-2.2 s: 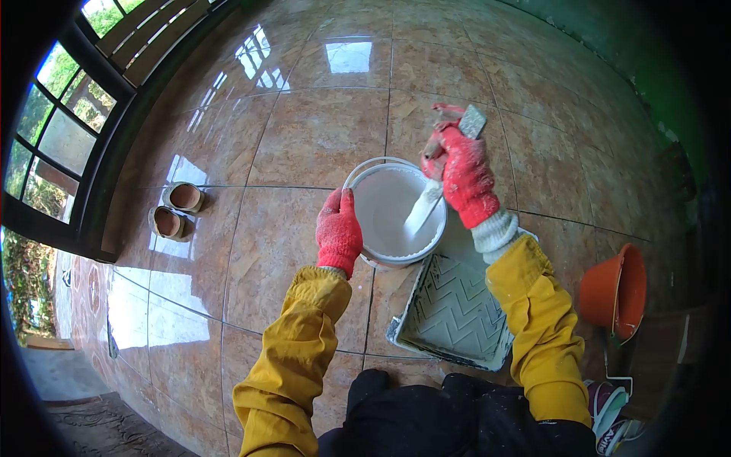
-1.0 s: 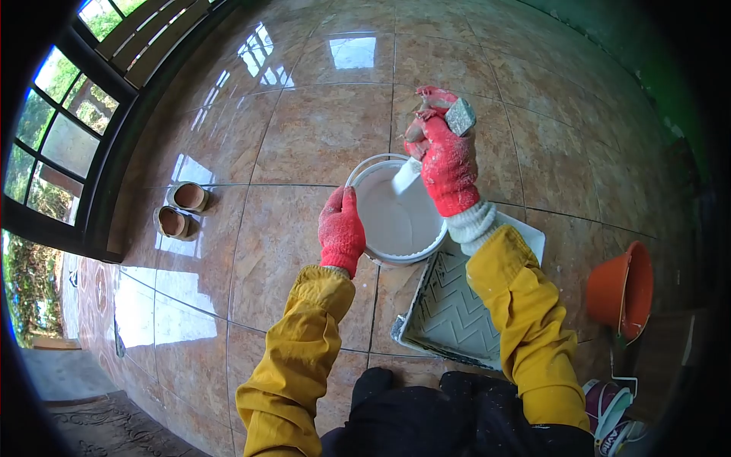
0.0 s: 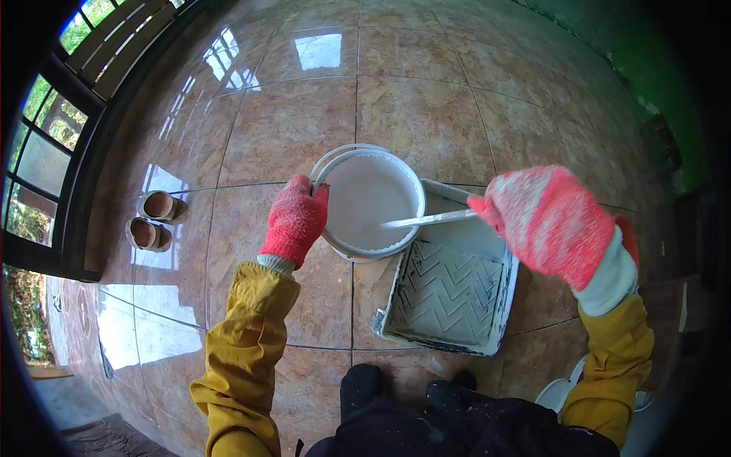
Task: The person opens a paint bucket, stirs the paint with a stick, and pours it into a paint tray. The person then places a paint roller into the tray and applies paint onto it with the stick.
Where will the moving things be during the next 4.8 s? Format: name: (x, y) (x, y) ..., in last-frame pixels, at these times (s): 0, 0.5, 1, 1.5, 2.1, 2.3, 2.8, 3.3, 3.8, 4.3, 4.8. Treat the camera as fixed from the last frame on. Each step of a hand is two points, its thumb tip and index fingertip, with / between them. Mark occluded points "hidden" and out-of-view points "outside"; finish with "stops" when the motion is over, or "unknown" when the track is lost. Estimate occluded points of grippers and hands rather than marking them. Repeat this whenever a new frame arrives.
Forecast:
white paint bucket with red label: (368, 203) (362, 207) (355, 218) (387, 223) (377, 209) (370, 207) (371, 206) (394, 209) (394, 209) (395, 208) (376, 205)
paint-coated stirring stick: (445, 217) (421, 235) (423, 244) (445, 218) (441, 250) (426, 253) (453, 255) (514, 254) (546, 264) (554, 262) (544, 264)
left hand: (326, 187)/(309, 194) (323, 193)/(310, 200) (336, 180)/(314, 180) (398, 180)/(377, 170) (383, 160)/(358, 154) (370, 159)/(347, 154) (370, 157)/(345, 152) (396, 159)/(373, 153) unknown
right hand: (480, 207)/(504, 211) (459, 254)/(472, 247) (475, 281)/(469, 238) (501, 263)/(495, 229) (498, 275)/(481, 261) (493, 276)/(472, 266) (524, 305)/(515, 285) (588, 322)/(575, 300) (607, 332)/(602, 308) (613, 329)/(614, 306) (599, 330)/(601, 308)

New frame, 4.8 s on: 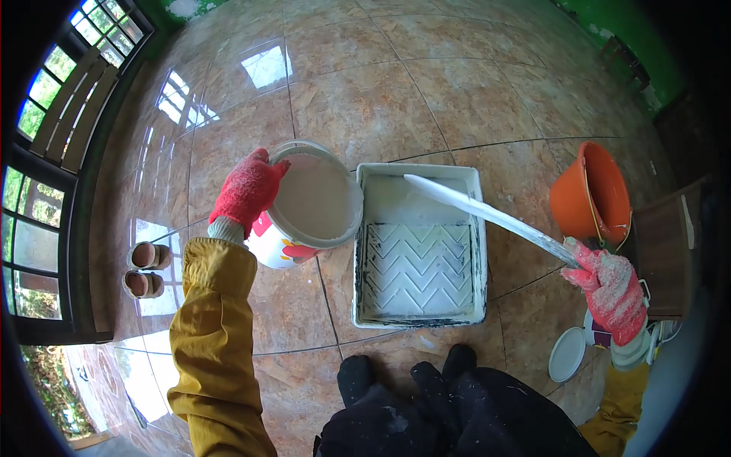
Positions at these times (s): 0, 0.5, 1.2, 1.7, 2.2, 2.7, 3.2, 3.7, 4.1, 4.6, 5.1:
white paint bucket with red label: (304, 205) (295, 207) (311, 205) (305, 192) (331, 187) (290, 192) (323, 185) (320, 185) (319, 185) (328, 186) (329, 184)
paint-coated stirring stick: (497, 216) (482, 221) (449, 270) stops
green paint roller: (638, 303) (638, 303) (638, 303) (638, 303) (638, 303) (640, 305) (632, 314) (649, 326) (659, 284) (554, 174) (498, 182)
left hand: (285, 162)/(268, 165) (267, 171)/(255, 171) (293, 170)/(277, 147) (297, 150)/(280, 133) (330, 140)/(310, 137) (282, 142)/(266, 130) (320, 139)/(300, 133) (314, 139)/(298, 133) (308, 138)/(291, 130) (319, 144)/(297, 138) (317, 138)/(302, 141)
right hand: (577, 275)/(572, 248) (563, 288)/(564, 254) (534, 315)/(534, 304) (646, 294)/(647, 290) (620, 273)/(621, 272) (608, 274)/(599, 271) (600, 269)/(603, 277) (615, 319)/(618, 310) (621, 365)/(614, 366) (481, 240)/(475, 257) (468, 267)/(462, 284)

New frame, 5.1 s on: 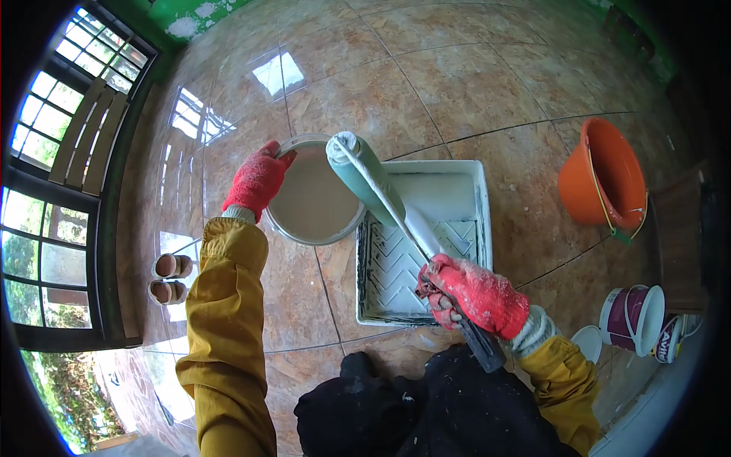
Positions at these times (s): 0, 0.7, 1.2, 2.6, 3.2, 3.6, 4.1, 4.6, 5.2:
white paint bucket with red label: (313, 192) (301, 199) (291, 214) stops
paint-coated stirring stick: (427, 238) (427, 238) (427, 238) (457, 254) (460, 265) (484, 289) (480, 288) (462, 262) (442, 262)
green paint roller: (372, 189) (426, 210) (426, 246) (433, 318) (433, 305) (432, 297) (422, 290) (426, 276) (435, 278)
left hand: (292, 152)/(282, 154) (268, 169)/(251, 166) (247, 199)/(236, 199) (405, 368)/(403, 369) (410, 360)/(407, 358) (420, 359)/(417, 357) (424, 356)/(419, 351) (428, 349)/(419, 343) (365, 285)/(360, 294)
right hand: (430, 269)/(425, 286) (482, 276)/(475, 296) (488, 310)/(479, 330) (506, 295)/(506, 282) (524, 294)/(522, 284) (554, 321)/(549, 309) (553, 319)/(548, 308) (517, 296)/(525, 297) (487, 310)/(493, 307)

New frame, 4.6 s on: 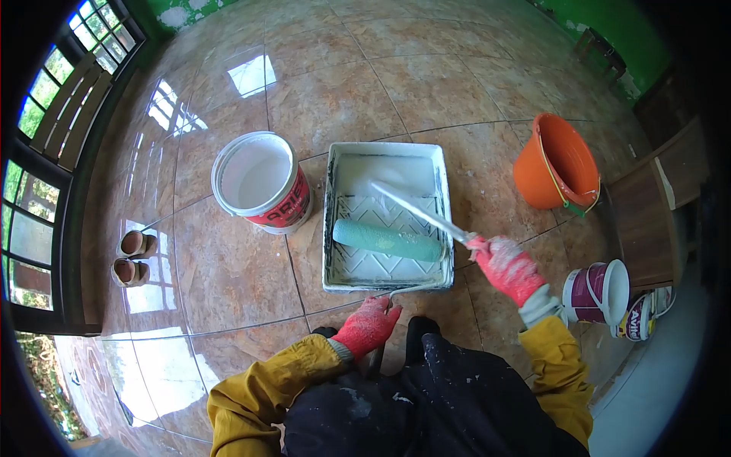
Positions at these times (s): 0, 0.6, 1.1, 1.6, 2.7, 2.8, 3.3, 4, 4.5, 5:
paint-coated stirring stick: (425, 214) (410, 217) (414, 210) (419, 209) (432, 224) (426, 218) (408, 214) (426, 210) stops
left hand: (395, 310)/(386, 307) (332, 249)/(326, 260) (344, 258)/(338, 268) (342, 253)/(339, 250) (344, 255)/(340, 252) (345, 256)/(341, 254) (346, 256)/(340, 253) (346, 257)/(343, 253) (345, 258)/(341, 248) (346, 259)/(333, 240)
right hand: (478, 248)/(486, 253) (451, 265)/(456, 264) (460, 261)/(458, 256) (461, 238)/(455, 241) (480, 266)/(480, 267) (473, 261)/(472, 263) (453, 253)/(452, 254) (458, 266)/(458, 259) (465, 264)/(465, 264) (466, 267)/(467, 264)

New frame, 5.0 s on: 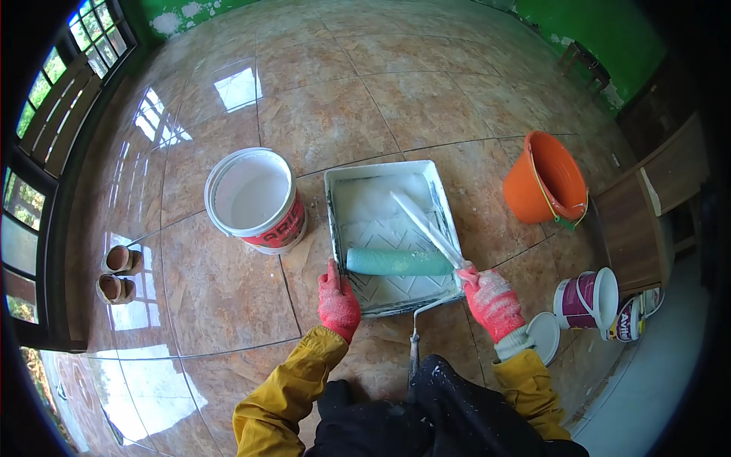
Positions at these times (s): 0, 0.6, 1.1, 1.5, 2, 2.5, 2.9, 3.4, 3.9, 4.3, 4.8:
paint-coated stirring stick: (431, 231) (416, 236) (435, 244) (428, 228) (432, 230) (437, 234) (445, 232) (415, 235) (401, 233) (399, 232) (415, 242)
left hand: (345, 280)/(331, 261) (345, 280)/(332, 261) (344, 279)/(331, 260) (345, 280)/(331, 261) (345, 280)/(332, 260) (345, 280)/(332, 261) (345, 279)/(331, 260) (345, 280)/(331, 261) (345, 279)/(332, 261) (344, 279)/(329, 262) (225, 202)/(223, 207)
right hand: (466, 285)/(466, 282) (458, 285)/(454, 281) (468, 274)/(459, 273) (466, 278)/(464, 276) (468, 284)/(468, 279) (477, 291)/(475, 286) (478, 285)/(475, 281) (454, 291)/(450, 286) (440, 279)/(440, 276) (443, 279)/(439, 275) (473, 294)/(466, 287)

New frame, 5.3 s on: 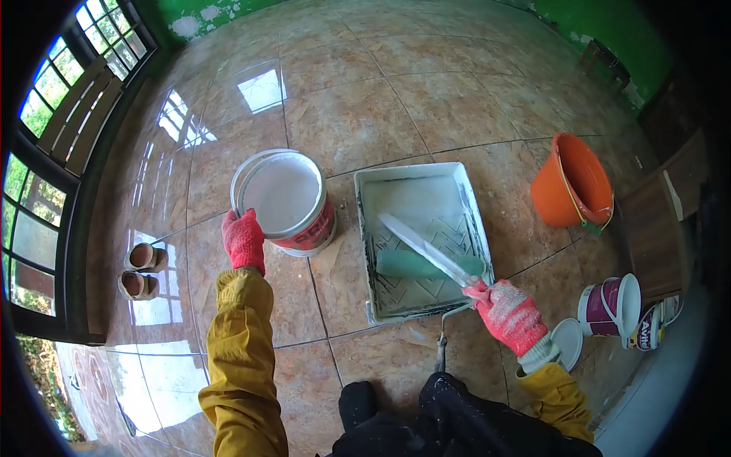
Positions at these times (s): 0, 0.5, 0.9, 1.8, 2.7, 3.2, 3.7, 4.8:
paint-coated stirring stick: (429, 251) (430, 245) (418, 248) (438, 249) (445, 237) (436, 249) (443, 245) (475, 275)
left hand: (250, 208)/(247, 209) (244, 210)/(237, 205) (246, 212)/(226, 197) (244, 207)/(230, 196) (246, 207)/(232, 193) (245, 207)/(232, 194) (250, 214)/(223, 200) (464, 353)/(472, 341)
right hand: (478, 300)/(471, 290) (468, 291)/(472, 295) (461, 302)/(448, 282) (479, 302)/(468, 300) (481, 288)/(473, 288) (475, 298)/(465, 299) (480, 297)/(473, 290) (482, 371)/(471, 341)

